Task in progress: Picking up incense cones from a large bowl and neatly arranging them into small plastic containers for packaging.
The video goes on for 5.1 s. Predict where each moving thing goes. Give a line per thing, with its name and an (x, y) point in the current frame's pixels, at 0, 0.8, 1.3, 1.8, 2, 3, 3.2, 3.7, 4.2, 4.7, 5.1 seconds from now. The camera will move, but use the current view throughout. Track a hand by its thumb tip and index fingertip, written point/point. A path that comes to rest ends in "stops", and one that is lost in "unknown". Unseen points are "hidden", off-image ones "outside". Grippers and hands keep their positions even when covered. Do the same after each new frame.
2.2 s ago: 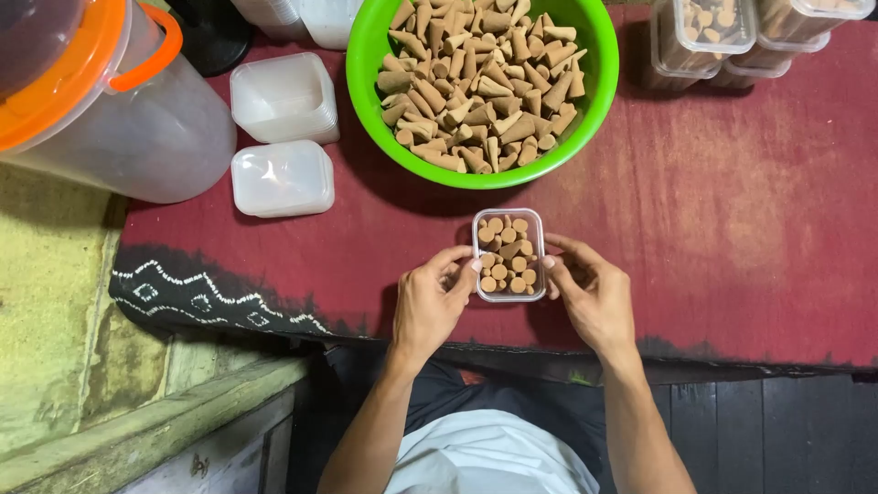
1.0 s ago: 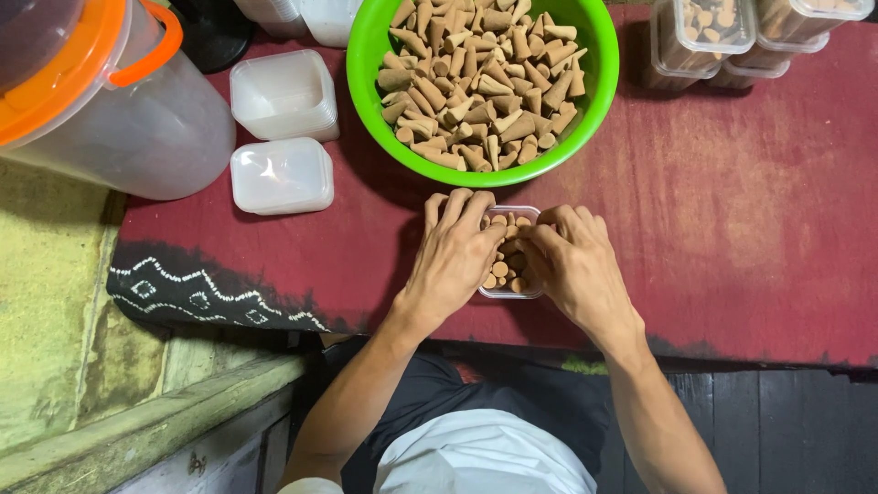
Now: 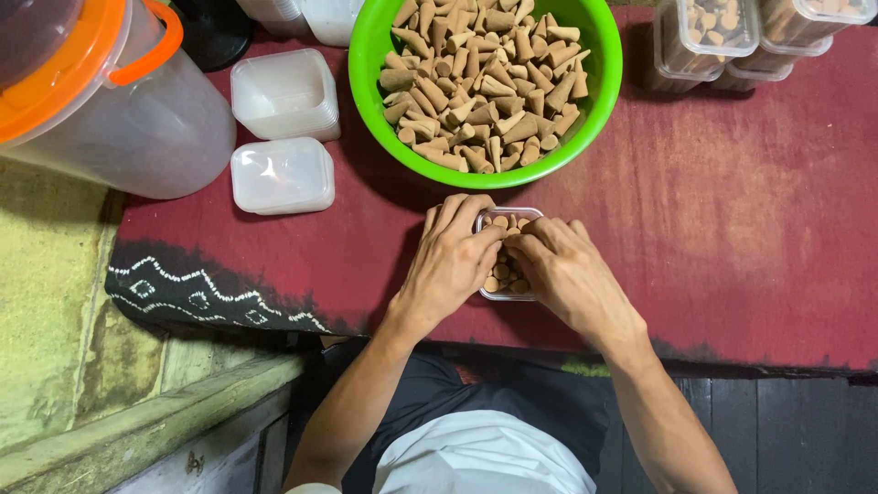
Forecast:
left hand: (494, 246)/(498, 241) (498, 254)/(502, 246) (507, 257)/(506, 254) (507, 256)/(508, 250) (505, 249)/(505, 246) (505, 248)/(503, 247) (510, 253)/(505, 251) (507, 253)/(505, 248) (500, 262)/(500, 258) (481, 252)/(496, 245) (474, 258)/(497, 247)
right hand: (517, 254)/(513, 250) (538, 235)/(525, 223) (536, 238)/(532, 236) (524, 230)/(526, 221) (522, 232)/(530, 226) (533, 271)/(541, 253) (530, 269)/(539, 251) (529, 266)/(533, 247) (520, 258)/(523, 252) (529, 252)/(520, 246) (530, 257)/(527, 253)

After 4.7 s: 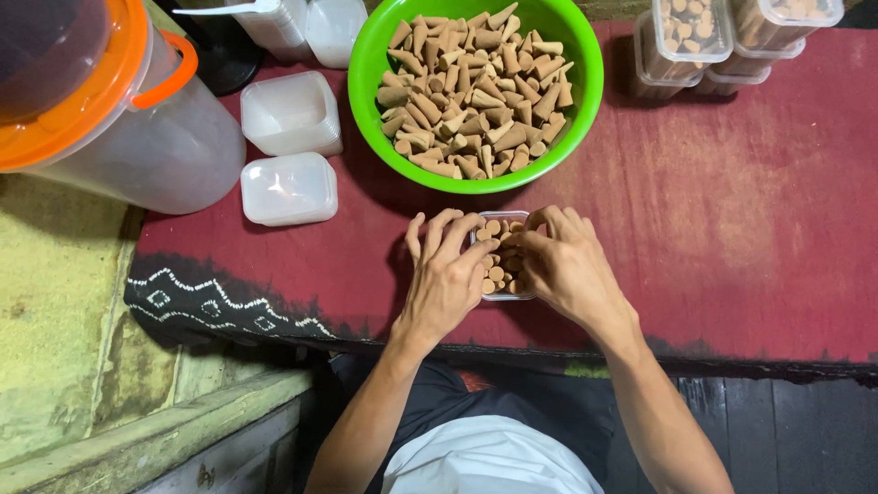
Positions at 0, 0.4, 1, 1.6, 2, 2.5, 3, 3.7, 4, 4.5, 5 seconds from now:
left hand: (478, 257)/(492, 250) (472, 263)/(494, 252) (498, 268)/(494, 261) (499, 265)/(493, 260) (495, 265)/(491, 260) (495, 267)/(489, 263) (495, 270)/(490, 267) (498, 269)/(491, 271) (493, 269)/(493, 267) stops
right hand: (525, 257)/(517, 251) (525, 261)/(522, 257) (504, 249)/(502, 241) (503, 251)/(501, 239) (502, 252)/(505, 239) (501, 250)/(501, 238) (501, 252)/(506, 240) (497, 252)/(500, 243) (497, 246)/(494, 236) stops

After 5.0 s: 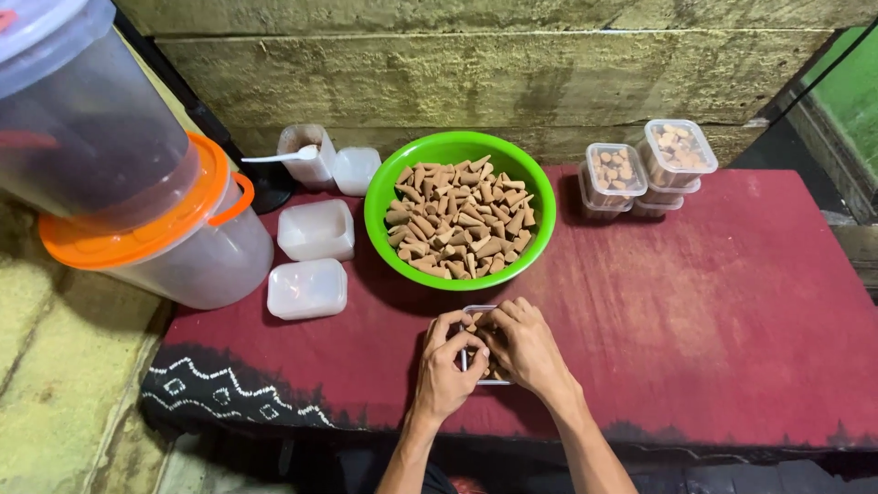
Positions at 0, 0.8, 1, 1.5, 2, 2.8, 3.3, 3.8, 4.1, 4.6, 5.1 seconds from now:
left hand: (483, 351)/(482, 348) (483, 350)/(483, 344) (482, 348)/(480, 343) (469, 342)/(474, 338) (470, 331)/(470, 325) (473, 333)/(479, 327) (479, 332)/(481, 331) (476, 335)/(481, 328) (456, 279)/(459, 276) (454, 204)/(455, 198) (455, 204)/(456, 202)
right hand: (483, 332)/(483, 324) (485, 332)/(484, 323) (485, 331)/(485, 328) (496, 342)/(495, 338) (495, 360)/(495, 352) (487, 352)/(491, 350) (492, 355)/(491, 351) (506, 346)/(503, 338) (518, 296)/(515, 289) (499, 203)/(500, 192) (490, 201)/(496, 190)

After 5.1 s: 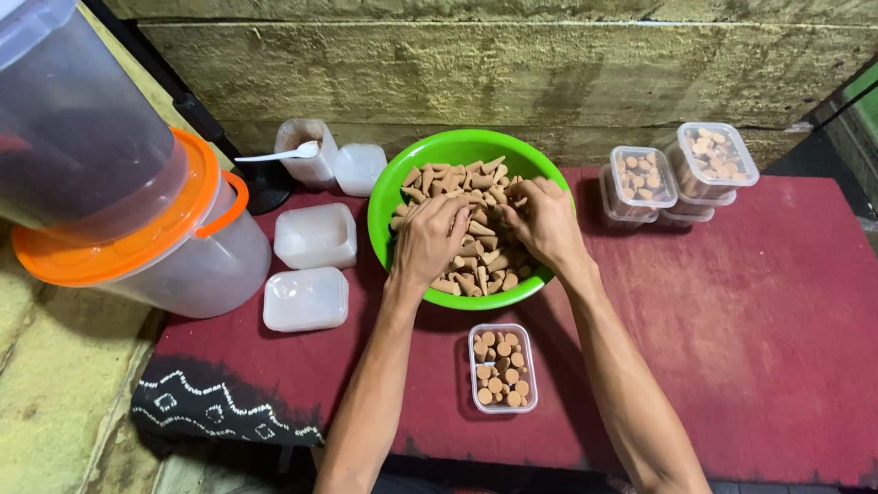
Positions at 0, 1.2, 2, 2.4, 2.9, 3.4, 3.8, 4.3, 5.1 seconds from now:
brown incense cone: (514, 202) (502, 250) (503, 251) (506, 252) (506, 251) (509, 254) (516, 342) (507, 392) (509, 375)
left hand: (466, 213)/(467, 210) (498, 254)/(503, 247) (493, 254)/(499, 243) (496, 255)/(499, 245) (497, 258)/(500, 246) (499, 254)/(504, 246) (503, 347)/(506, 338) (493, 394)/(495, 392) (508, 399)/(495, 372)
right hand: (503, 209)/(510, 196) (507, 256)/(510, 244) (509, 259)/(509, 243) (512, 260)/(514, 240) (516, 260)/(518, 241) (517, 263)/(522, 245) (517, 347)/(520, 322) (518, 402)/(517, 383) (524, 370)/(518, 352)

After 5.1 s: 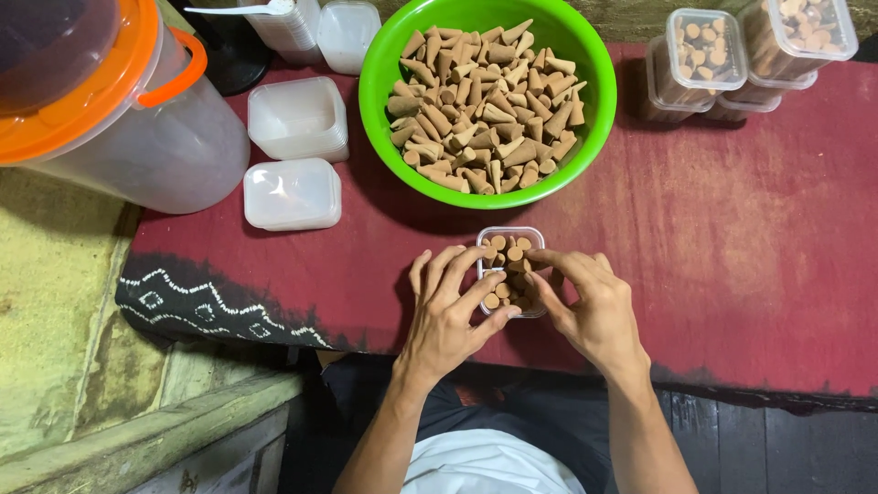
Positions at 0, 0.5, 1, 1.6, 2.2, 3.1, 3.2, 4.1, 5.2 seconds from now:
left hand: (514, 305)/(502, 277) (524, 313)/(506, 280) (523, 316)/(506, 280) (521, 317)/(503, 276) (525, 316)/(502, 270) (513, 275)/(502, 236) (507, 213)/(499, 186) (479, 108)/(473, 102) (487, 112)/(482, 105)
right hand: (535, 275)/(530, 256) (518, 278)/(511, 257) (516, 274)/(509, 259) (514, 277)/(504, 266) (521, 274)/(512, 262) (558, 232)/(555, 205) (569, 182)/(562, 158) (524, 124)/(519, 108) (551, 101)/(542, 89)

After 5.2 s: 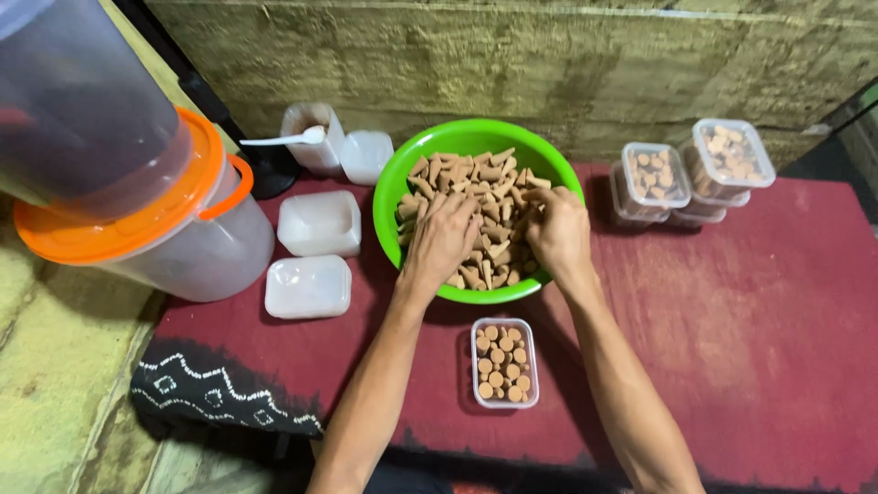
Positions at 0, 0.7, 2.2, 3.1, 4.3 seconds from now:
left hand: (480, 220)/(476, 214) (472, 224)/(472, 217) (496, 229)/(494, 210) (490, 223)/(489, 201) (496, 238)/(503, 227)
right hand: (534, 211)/(526, 202) (528, 227)/(515, 215) (512, 218)/(506, 205) (697, 166)/(731, 124) (512, 245)/(508, 230)

